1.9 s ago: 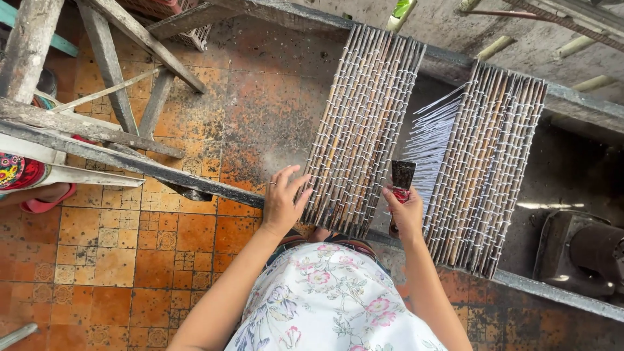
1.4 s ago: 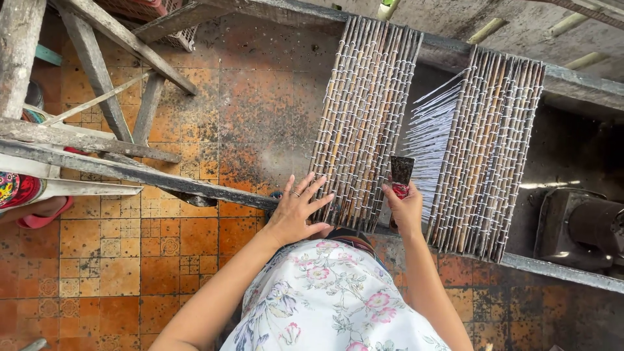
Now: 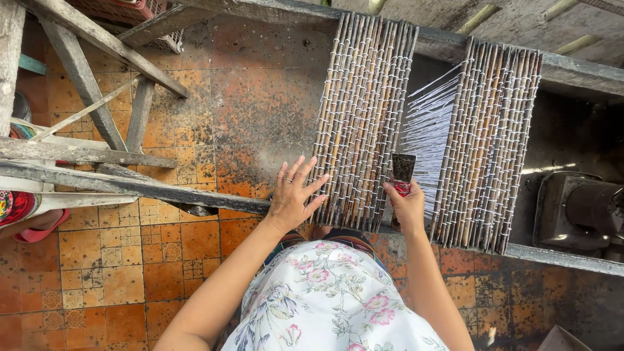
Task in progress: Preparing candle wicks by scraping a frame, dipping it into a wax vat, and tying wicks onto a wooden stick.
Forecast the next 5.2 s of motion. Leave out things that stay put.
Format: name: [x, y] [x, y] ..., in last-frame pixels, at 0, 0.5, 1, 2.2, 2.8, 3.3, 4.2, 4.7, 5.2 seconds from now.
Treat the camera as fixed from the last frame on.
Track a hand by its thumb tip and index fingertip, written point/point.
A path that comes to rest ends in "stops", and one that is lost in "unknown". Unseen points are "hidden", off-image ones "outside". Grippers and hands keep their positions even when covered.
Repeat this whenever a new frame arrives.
scraper with red and wooden handle: [402, 185] [403, 187] [407, 189] [415, 188] [289, 157] [282, 180] stops
left hand: [327, 195]/[329, 177] [339, 194]/[337, 182] [360, 197]/[357, 185] [388, 219]/[391, 196] [296, 178]/[299, 178] [293, 198]/[281, 193] stops
right hand: [384, 185]/[395, 185] [390, 182]/[396, 186] [395, 183]/[400, 187] [419, 178]/[407, 180] [342, 225]/[353, 182] [299, 236]/[299, 195] stops

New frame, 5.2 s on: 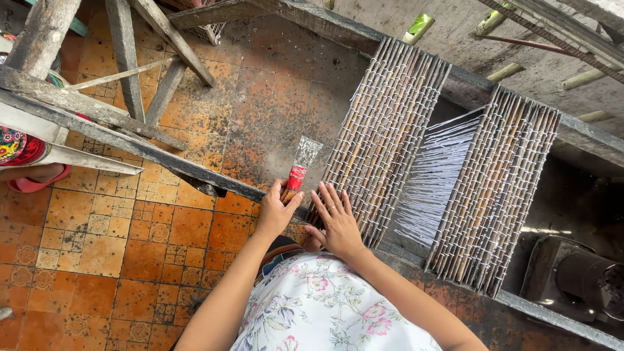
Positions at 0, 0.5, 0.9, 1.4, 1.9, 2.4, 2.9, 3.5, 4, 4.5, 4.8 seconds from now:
scraper with red and wooden handle: [297, 175] [401, 200] [432, 214] [432, 219] [432, 220] [436, 221] [441, 219] [302, 204] [43, 298] outside outside
left hand: [301, 193]/[293, 187] [365, 217]/[360, 208] [334, 185]/[338, 172] [349, 191]/[352, 175] [360, 197]/[362, 182] [378, 199]/[378, 189] [387, 207]/[390, 195] [269, 224]/[275, 221] [67, 299]/[79, 290] outside outside
right hand: [303, 228]/[311, 192] [395, 201]/[378, 202] [415, 210]/[413, 206] [417, 213]/[411, 210] [417, 215]/[411, 213] [420, 215]/[413, 213] [425, 213]/[417, 214] [304, 202]/[288, 215] [35, 287]/[52, 295] outside outside

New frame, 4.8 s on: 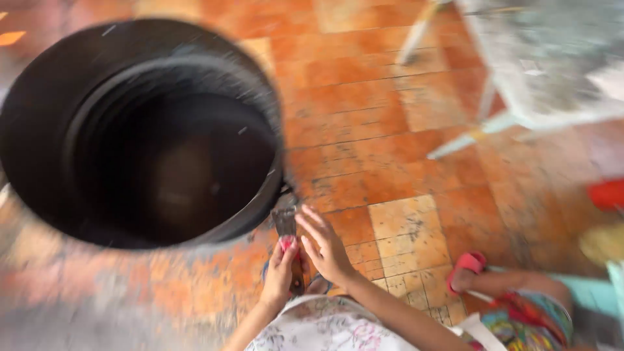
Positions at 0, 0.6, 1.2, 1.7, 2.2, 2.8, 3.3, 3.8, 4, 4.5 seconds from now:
scraper with red and wooden handle: [289, 244] [223, 266] [201, 286] [123, 286] [264, 115] [433, 40] [503, 34] [513, 30] stops
light wooden stick with dark tip: hidden hidden hidden hidden hidden [510, 33] [510, 33] [510, 33] [528, 19] outside
left hand: [295, 241]/[298, 255] [220, 261]/[229, 260] [201, 295]/[193, 274] [140, 287]/[106, 273] [280, 116]/[258, 97] [396, 36]/[391, 33] outside outside outside outside
right hand: [304, 236]/[298, 216] [225, 263]/[204, 252] [211, 228]/[195, 224] [207, 221]/[203, 221] [311, 135]/[301, 133] [436, 24]/[431, 30] [506, 23]/[515, 23] outside outside outside

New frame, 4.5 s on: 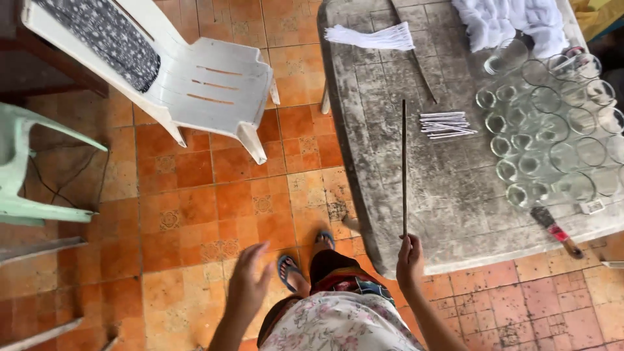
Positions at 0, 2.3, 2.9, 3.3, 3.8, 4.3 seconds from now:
light wooden stick with dark tip: [405, 180] [446, 73] [397, 23] outside [400, 38] [400, 38]
dark thin wooden stick: [411, 49] [411, 49] [411, 49] [390, 72] [350, 88] [382, 80]
large bunch of cut white wicks: [372, 38] [372, 38] [372, 38] [360, 36] [336, 63] [353, 77]
left hand: [273, 265]/[270, 245] outside outside outside [379, 12]/[391, 20] [363, 23]/[369, 27]
right hand: [408, 240]/[400, 240] [420, 71]/[417, 73] [401, 32]/[410, 27] [387, 38]/[386, 41] [349, 59]/[353, 57] [383, 73]/[387, 74]

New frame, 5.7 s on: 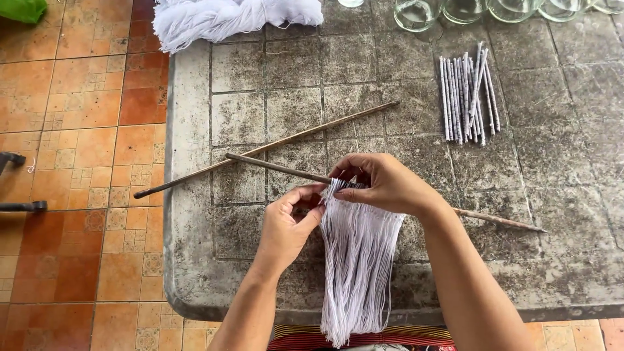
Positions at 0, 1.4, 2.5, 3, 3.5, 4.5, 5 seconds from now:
left hand: [324, 208]/[323, 189] [325, 205]/[325, 200] [334, 215]/[328, 201] [341, 218]/[334, 203] [334, 211]/[328, 205] [344, 213]/[339, 210] [316, 250]/[337, 254]
right hand: [333, 201]/[330, 180] [340, 206]/[335, 182] [343, 207]/[337, 181] [342, 204]/[335, 181] [344, 205]/[337, 179] [340, 207]/[332, 179] [340, 207]/[329, 193]

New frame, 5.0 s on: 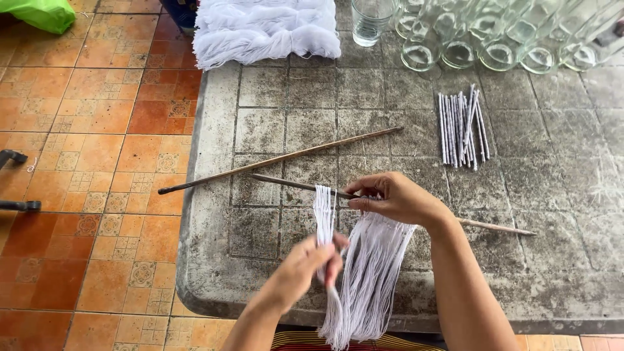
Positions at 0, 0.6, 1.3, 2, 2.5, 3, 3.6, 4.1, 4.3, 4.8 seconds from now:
light wooden stick with dark tip: [283, 158] [283, 158] [181, 242] [205, 238] [198, 241] [201, 244] [261, 265] [235, 196] [249, 245] [311, 227]
dark thin wooden stick: [393, 206] [409, 230] [454, 229] [447, 242] [456, 245] [463, 249] [480, 256] [505, 264] stops
large bunch of cut white wicks: [373, 268] [367, 289] [412, 298] [413, 317] [414, 320] [416, 318] [421, 317] [421, 312] [452, 320] [452, 320]
small bunch of cut white wicks: [326, 244] [328, 264] [358, 271] [360, 279] [359, 281] [363, 282] [365, 280] [302, 206] [330, 224] [338, 240]
left hand: [332, 246]/[350, 251] [284, 184]/[292, 167] [258, 245]/[253, 232] [287, 243]/[283, 230] [282, 244]/[278, 230] [287, 249]/[283, 234] [318, 257]/[317, 241] [245, 203]/[245, 183] [294, 249]/[310, 220] [298, 259]/[304, 241]
right hand: [355, 210]/[344, 198] [372, 234]/[356, 204] [419, 232]/[404, 206] [405, 241]/[391, 217] [401, 238]/[387, 218] [401, 238]/[386, 219] [396, 235]/[382, 221] [430, 251]/[415, 233] [390, 249]/[397, 192] [348, 231]/[336, 245]

